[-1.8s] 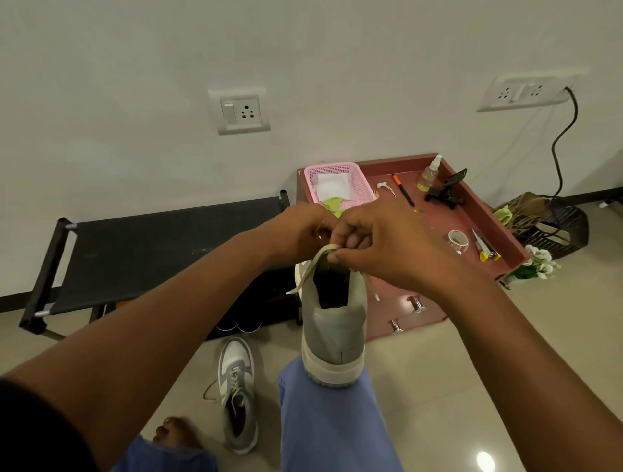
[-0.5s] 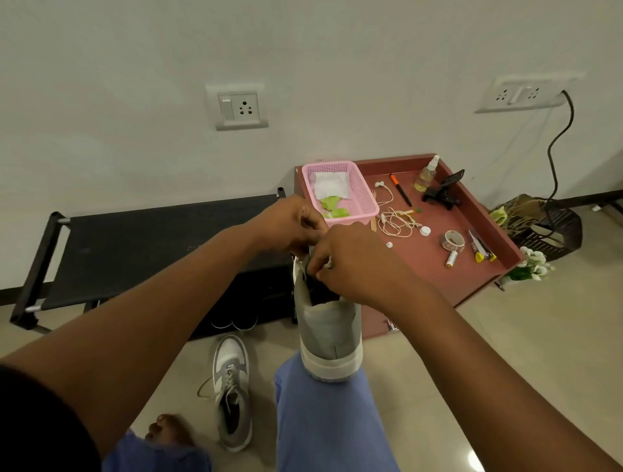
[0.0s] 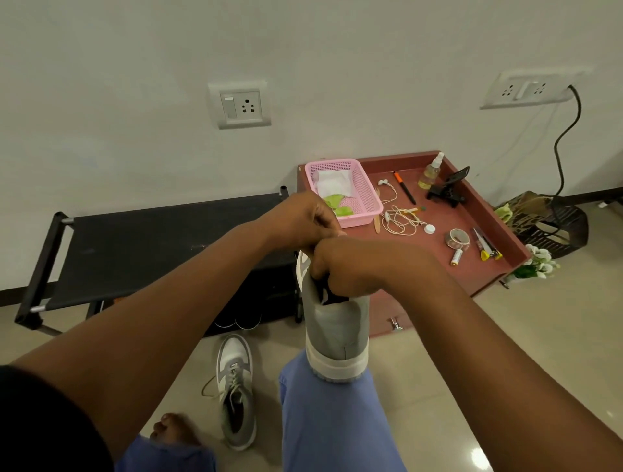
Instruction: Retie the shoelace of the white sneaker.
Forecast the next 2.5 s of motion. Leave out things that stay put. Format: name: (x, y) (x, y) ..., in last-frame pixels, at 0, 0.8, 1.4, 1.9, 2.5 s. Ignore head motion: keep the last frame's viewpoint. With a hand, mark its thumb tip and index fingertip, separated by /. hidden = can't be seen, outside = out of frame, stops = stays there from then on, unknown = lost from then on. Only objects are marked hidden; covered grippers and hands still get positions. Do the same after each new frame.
white and grey sneaker: (336, 313) (336, 307) (340, 308) (338, 308) (320, 308)
left hand: (336, 240)/(344, 236) (346, 235)/(316, 252) (337, 251)/(335, 239) (329, 260)/(333, 238) (302, 258)/(288, 247)
right hand: (327, 281)/(316, 284) (343, 260)/(361, 257) (351, 266)/(361, 253) (351, 258)/(361, 274) (340, 263)/(349, 259)

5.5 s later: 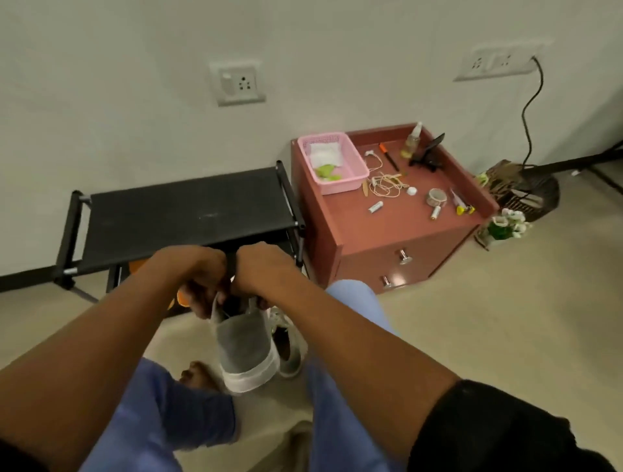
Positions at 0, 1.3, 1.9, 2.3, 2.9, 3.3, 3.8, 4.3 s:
white and grey sneaker: (243, 336) (340, 252) (337, 249) (333, 246) (334, 247) stops
left hand: (218, 300)/(215, 306) (325, 215)/(323, 216) (320, 213)/(319, 211) (322, 210)/(317, 204) (324, 206)/(320, 199) (325, 201)/(317, 202) (318, 204)/(316, 209) (327, 200)/(322, 203)
right hand: (233, 285)/(246, 280) (344, 219)/(339, 195) (351, 193)/(349, 191) (396, 180)/(395, 170) (346, 200)/(343, 202) (345, 209)/(345, 211) (356, 213)/(355, 213) (332, 223)/(332, 223)

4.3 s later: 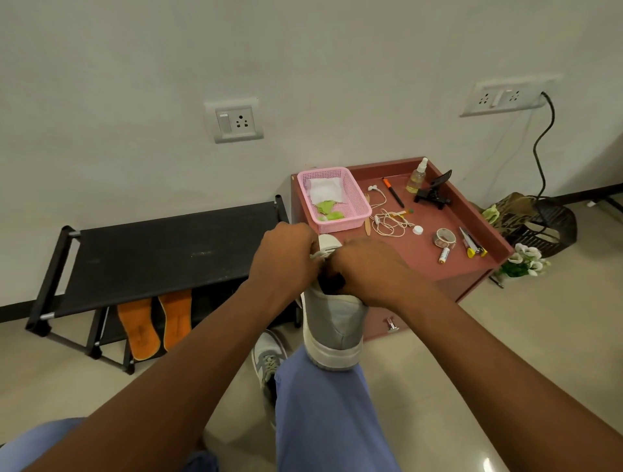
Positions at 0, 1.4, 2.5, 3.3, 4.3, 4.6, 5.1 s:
left hand: (321, 251)/(316, 253) (327, 248)/(327, 240) (334, 247)/(311, 261) (303, 253)/(306, 260) (342, 222)/(343, 229) (337, 224)/(343, 229) (305, 182)/(322, 196)
right hand: (326, 279)/(327, 277) (341, 247)/(344, 241) (347, 255)/(375, 270) (375, 249)/(384, 261) (349, 224)/(349, 230) (345, 231)/(338, 218) (343, 218)/(336, 208)

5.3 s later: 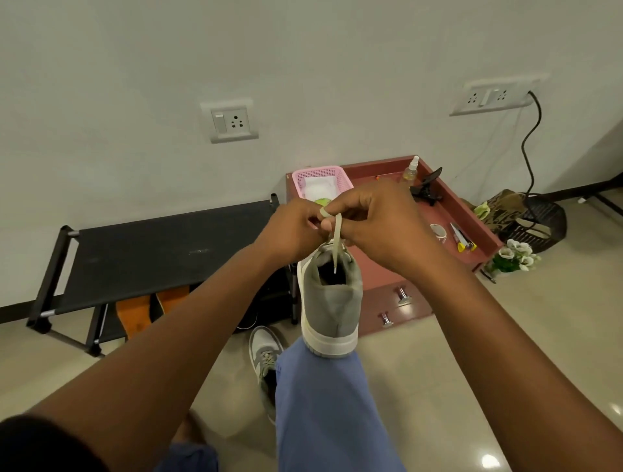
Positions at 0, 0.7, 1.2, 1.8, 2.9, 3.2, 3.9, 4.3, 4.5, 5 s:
left hand: (330, 230)/(337, 235) (332, 242)/(336, 245) (317, 233)/(335, 235) (319, 235)/(335, 236) (319, 234)/(334, 240) (333, 242)/(334, 236) (337, 240)/(318, 235) (338, 239)/(319, 234) (337, 242)/(321, 237) (331, 238)/(319, 233)
right hand: (325, 221)/(320, 212) (353, 257)/(337, 253) (337, 261)/(329, 263) (336, 259)/(320, 261) (331, 252)/(322, 254) (327, 265)/(319, 268) (362, 250)/(357, 250) (354, 253)/(353, 253) (358, 245)/(355, 248) (353, 253)/(348, 251)

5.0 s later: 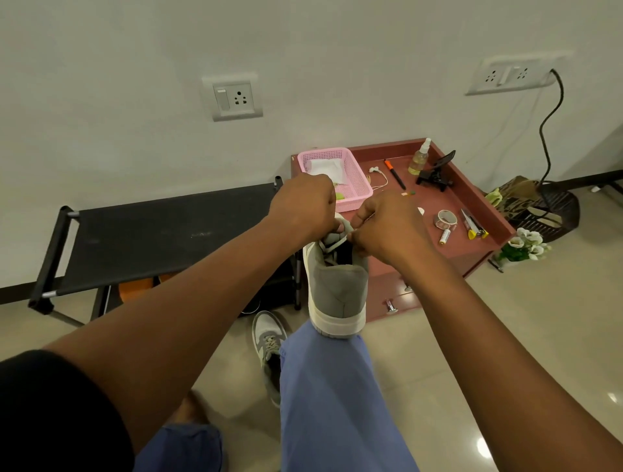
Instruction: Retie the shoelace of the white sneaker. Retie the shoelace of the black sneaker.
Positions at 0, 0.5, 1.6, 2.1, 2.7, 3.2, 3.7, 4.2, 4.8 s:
white and grey sneaker: (337, 276) (337, 275) (271, 302) (251, 389) (241, 372) (240, 364) (242, 371) stops
left hand: (339, 222)/(326, 216) (338, 221)/(326, 214) (242, 234)/(233, 244) (215, 363)/(223, 345) (230, 354)/(231, 354) (232, 349)/(234, 354) (137, 362)/(137, 363) (35, 459)/(32, 457) (23, 463)/(5, 451)
right hand: (362, 238)/(356, 235) (355, 236)/(360, 233) (267, 248)/(280, 249) (236, 353)/(239, 343) (242, 354)/(245, 357) (241, 357)/(243, 362) (197, 352)/(194, 347) (73, 408)/(70, 408) (52, 443)/(46, 425)

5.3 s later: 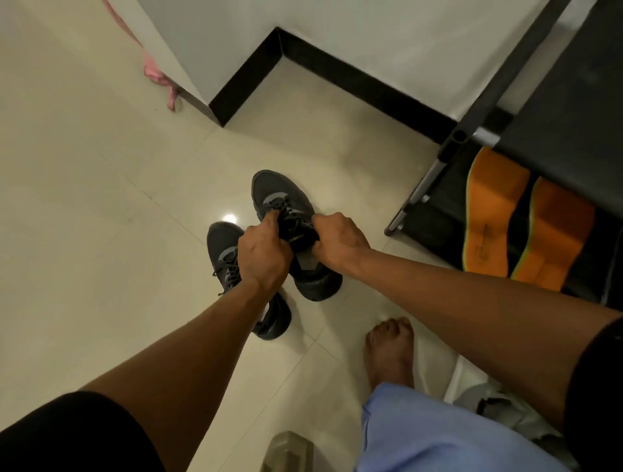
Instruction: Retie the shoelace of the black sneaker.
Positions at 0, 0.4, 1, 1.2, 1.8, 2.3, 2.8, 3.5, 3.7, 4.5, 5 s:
black sneaker: (296, 235) (332, 177) hidden hidden hidden hidden hidden hidden hidden hidden hidden
left hand: (278, 237)/(279, 217) (295, 126)/(305, 87) unknown
right hand: (321, 243)/(319, 234) (357, 140)/(384, 152) unknown

